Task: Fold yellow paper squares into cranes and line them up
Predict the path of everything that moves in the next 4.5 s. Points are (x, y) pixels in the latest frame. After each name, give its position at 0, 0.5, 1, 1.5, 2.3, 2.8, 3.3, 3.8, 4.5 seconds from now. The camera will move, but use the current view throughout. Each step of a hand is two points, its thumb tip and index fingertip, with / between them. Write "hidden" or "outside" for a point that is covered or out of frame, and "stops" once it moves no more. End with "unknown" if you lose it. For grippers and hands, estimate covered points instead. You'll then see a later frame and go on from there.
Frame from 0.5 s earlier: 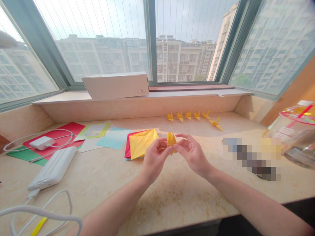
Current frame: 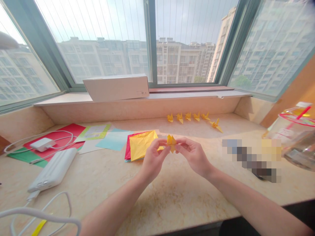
partly folded yellow paper crane: (171, 142) (171, 146) (172, 146) (172, 147) (171, 148) (171, 147) (172, 149) (168, 149) (173, 149)
left hand: (171, 146)/(170, 143) (167, 146)/(170, 142) (170, 149)/(173, 145) (172, 150)/(172, 151) (170, 147)/(170, 148) (170, 146)/(167, 139) (172, 146)/(166, 139) (165, 143)/(169, 142) (177, 152)/(176, 154)
right hand: (175, 146)/(173, 143) (177, 146)/(174, 142) (177, 148)/(173, 142) (176, 149)/(171, 144) (175, 148)/(174, 148) (176, 148)/(176, 148) (174, 147)/(179, 146) (173, 154)/(168, 147) (178, 147)/(175, 139)

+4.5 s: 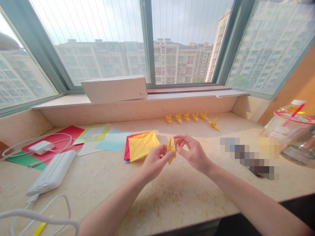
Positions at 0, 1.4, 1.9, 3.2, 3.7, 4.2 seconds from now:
left hand: (176, 152)/(174, 154) (172, 148)/(170, 153) (170, 145)/(171, 153) (171, 146)/(173, 157) (175, 150)/(173, 159) (175, 150)/(172, 158)
right hand: (176, 147)/(174, 139) (175, 148)/(173, 148) stops

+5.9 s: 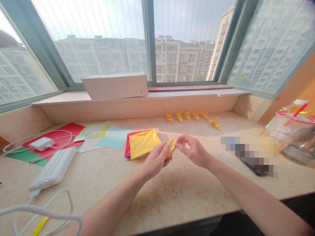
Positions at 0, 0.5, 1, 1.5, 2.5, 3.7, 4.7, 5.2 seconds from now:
partly folded yellow paper crane: (171, 149) (171, 147) (169, 145) (170, 146) (167, 145) (163, 146) (168, 147) (162, 151)
left hand: (171, 144)/(170, 156) (171, 146)/(170, 155) (167, 145)/(168, 153) (174, 148)/(171, 155) (173, 147)/(172, 154) (170, 144)/(170, 150) (171, 142)/(167, 141) (151, 134)/(145, 125)
right hand: (176, 145)/(177, 146) (177, 147)/(174, 148) (175, 149)/(174, 149) (177, 147)/(174, 146) (176, 150)/(173, 149) (172, 148)/(171, 151) (170, 147)/(169, 147) (209, 203)/(193, 180)

